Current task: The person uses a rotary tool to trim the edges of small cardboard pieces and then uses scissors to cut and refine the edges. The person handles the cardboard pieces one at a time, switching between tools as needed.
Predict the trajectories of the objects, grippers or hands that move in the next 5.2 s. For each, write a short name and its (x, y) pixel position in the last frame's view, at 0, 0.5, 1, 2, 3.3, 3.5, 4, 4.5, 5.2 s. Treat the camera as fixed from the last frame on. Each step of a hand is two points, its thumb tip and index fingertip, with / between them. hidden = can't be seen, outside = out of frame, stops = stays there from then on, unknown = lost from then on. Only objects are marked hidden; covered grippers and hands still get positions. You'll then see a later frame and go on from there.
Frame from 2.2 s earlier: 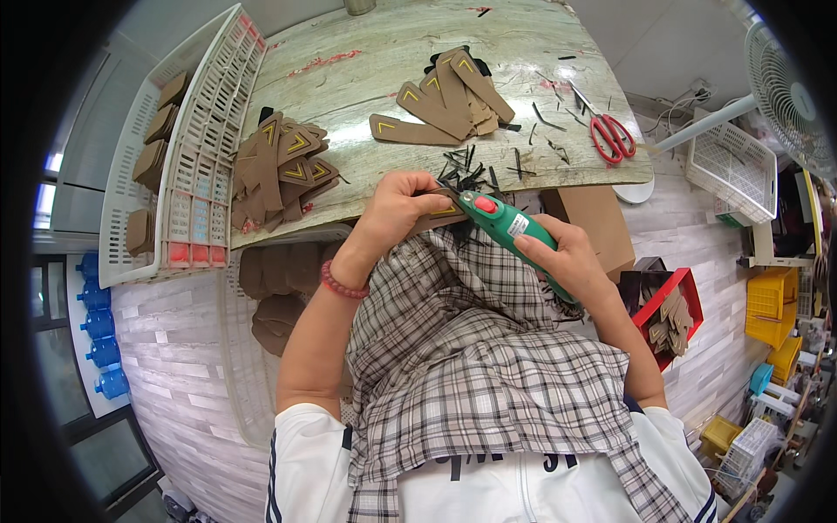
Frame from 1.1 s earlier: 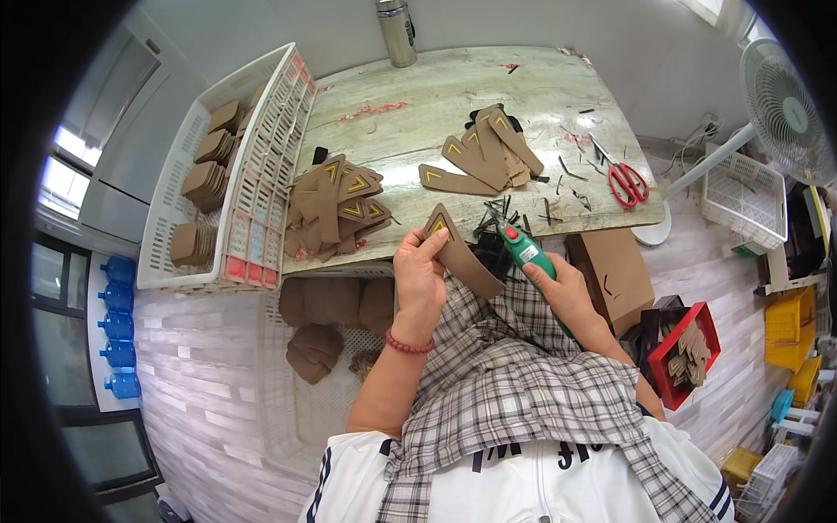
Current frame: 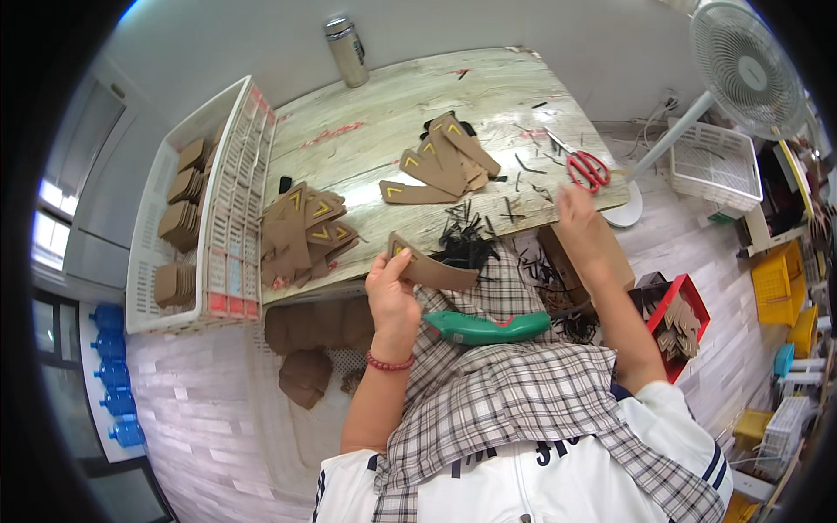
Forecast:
red-handled scissors: (579, 161) (578, 163) (457, 288) (434, 300) (437, 304) (433, 303) (437, 297) (429, 307) (433, 307)
brown strip with yellow chevron: (433, 269) (418, 250) (406, 246) (422, 244) (430, 251) (429, 252) (422, 261) (430, 259) (430, 259)
left hand: (404, 251)/(399, 247) (391, 251)/(386, 250) (380, 250)/(377, 246) (387, 252)/(385, 247) (387, 260)/(390, 250) stops
right hand: (563, 197)/(564, 195) (587, 177)/(594, 163) (492, 279)/(454, 311) (484, 281)/(436, 329) (486, 278)/(442, 342) (482, 280)/(439, 339) (485, 279)/(445, 326) (473, 294)/(438, 343) (486, 283)/(437, 348)

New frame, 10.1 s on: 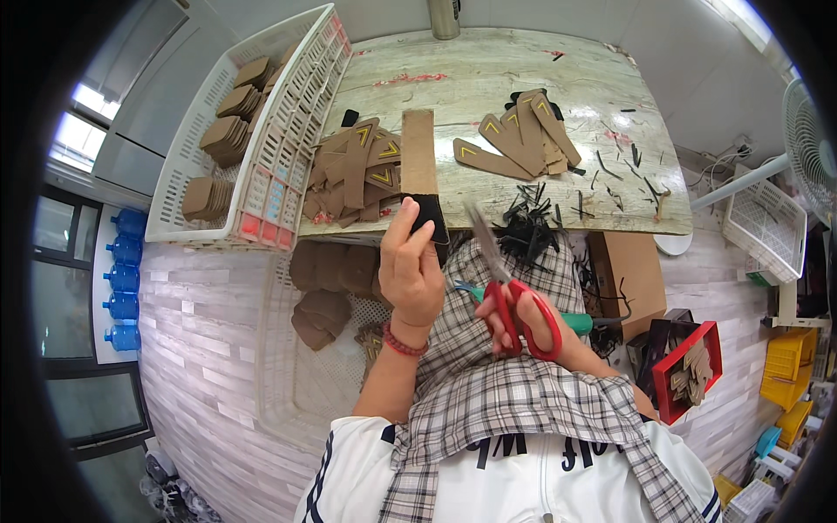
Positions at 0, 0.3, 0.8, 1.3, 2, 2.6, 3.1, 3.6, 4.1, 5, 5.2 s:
red-handled scissors: (505, 281) (506, 279) (492, 288) (495, 289) (494, 288) (494, 289) (493, 291) (496, 291) (488, 293) (493, 295) (494, 295)
brown strip with yellow chevron: (420, 177) (466, 225) (475, 227) stops
left hand: (425, 231)/(426, 220) (426, 227)/(426, 219) (430, 226)/(433, 220) (433, 229)/(436, 221) (435, 231)/(439, 227) (427, 234)/(429, 233) (430, 234)/(430, 231) (430, 234)/(430, 228) (438, 237)/(438, 235) stops
right hand: (523, 288)/(487, 310) (520, 290)/(487, 307) (518, 290)/(475, 327) (533, 280)/(477, 334) (528, 281)/(480, 328) (516, 294)/(481, 323) (525, 286)/(477, 336) (531, 281)/(479, 336) (503, 303)/(476, 323) (518, 295)/(478, 337) (520, 295)/(479, 337)

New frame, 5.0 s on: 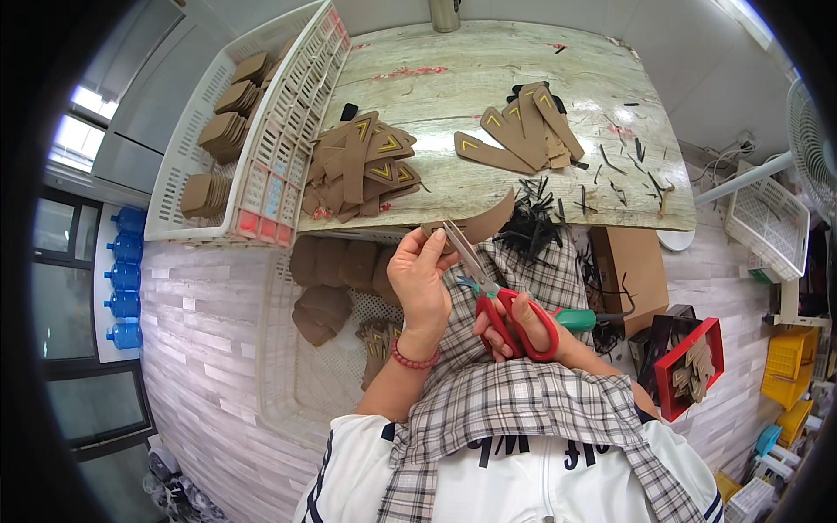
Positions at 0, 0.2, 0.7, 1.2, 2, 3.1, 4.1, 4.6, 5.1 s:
red-handled scissors: (496, 293) (497, 293) (497, 292) (511, 271) (496, 293) (588, 195) (609, 175) stops
brown strip with yellow chevron: (476, 226) (476, 226) (476, 226) (484, 239) (482, 229) (446, 184) (472, 183) (453, 215) (443, 223)
left hand: (435, 231)/(441, 230) (434, 232)/(440, 230) (435, 232)/(440, 228) (448, 241)/(453, 238) (439, 232)/(447, 223) (438, 241)/(450, 226) (472, 258)/(488, 242) (486, 254)/(484, 252) (483, 255)/(485, 249)
right hand: (521, 291)/(480, 334) (523, 291)/(480, 334) (522, 292)/(480, 334) (526, 286)/(489, 305) (526, 289)/(481, 338) (579, 205)/(603, 211) (501, 240)/(492, 235) (504, 254)/(503, 244) (503, 256)/(504, 250)

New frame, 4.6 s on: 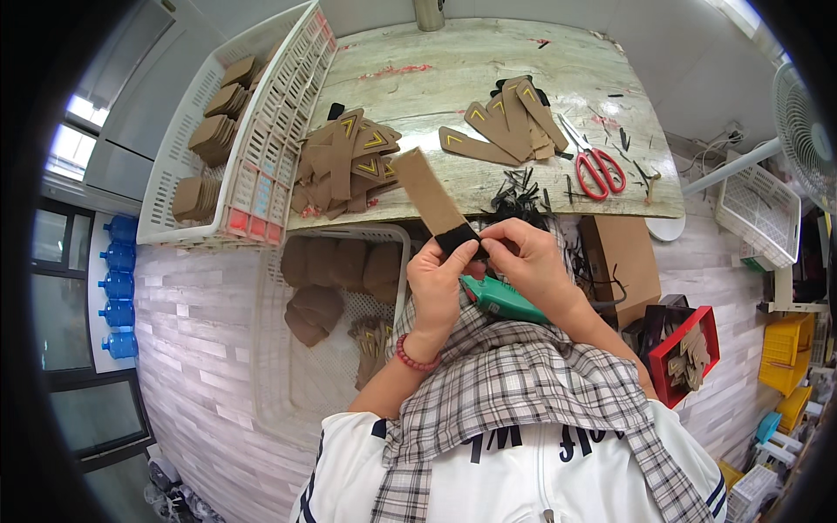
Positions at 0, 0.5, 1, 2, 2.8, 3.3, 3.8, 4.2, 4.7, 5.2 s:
red-handled scissors: (592, 163) (592, 163) (592, 163) (592, 163) (592, 163) (579, 152) (586, 156) (542, 194) (471, 278) (472, 277)
brown strip with yellow chevron: (437, 207) (428, 215) (443, 225) (433, 215) (435, 221) (417, 228) (400, 217) (355, 221) stops
left hand: (471, 243)/(469, 242) (468, 245)/(470, 239) (470, 252)/(471, 251) (469, 252)/(468, 250) (471, 254)/(470, 252) (457, 247)/(456, 246) (443, 234)/(446, 233) (405, 220)/(404, 216) stops
right hand: (489, 243)/(487, 234) (488, 245)/(488, 239) (496, 243)/(498, 241) (486, 253)/(488, 250) (498, 247)/(501, 246) (579, 182)/(584, 171) (594, 179)/(606, 165) (558, 207)/(541, 217) (516, 276)/(466, 316) (517, 272)/(465, 317)

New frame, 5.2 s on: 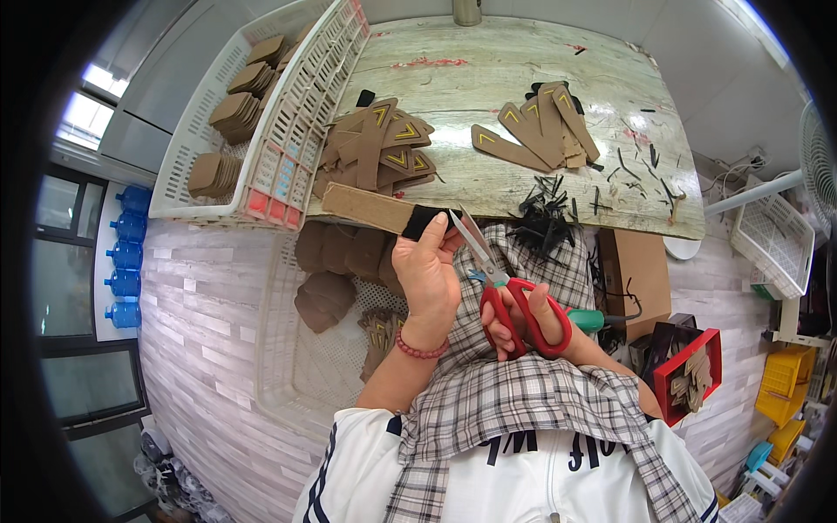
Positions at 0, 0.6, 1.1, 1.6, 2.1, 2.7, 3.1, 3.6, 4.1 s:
red-handled scissors: (505, 285) (505, 286) (505, 284) (499, 287) (542, 258) (635, 180) stops
brown strip with yellow chevron: (387, 213) (385, 213) (383, 215) (388, 220) (412, 236) (414, 215) (422, 210) (448, 207) (456, 216)
left hand: (440, 217)/(439, 212) (440, 218)/(441, 213) (438, 217)/(435, 212) (444, 221)/(452, 222) (450, 236)/(447, 235) (459, 230)/(463, 231) (470, 230)/(470, 228) (489, 238)/(486, 236) (489, 251)/(491, 249)
right hand: (546, 283)/(488, 322) (548, 281)/(487, 324) (554, 274)/(485, 323) (513, 307)/(485, 312) (553, 297)/(510, 270) (627, 194)/(646, 192) (574, 210)/(580, 193) (514, 244)/(518, 240) (529, 235)/(535, 232)

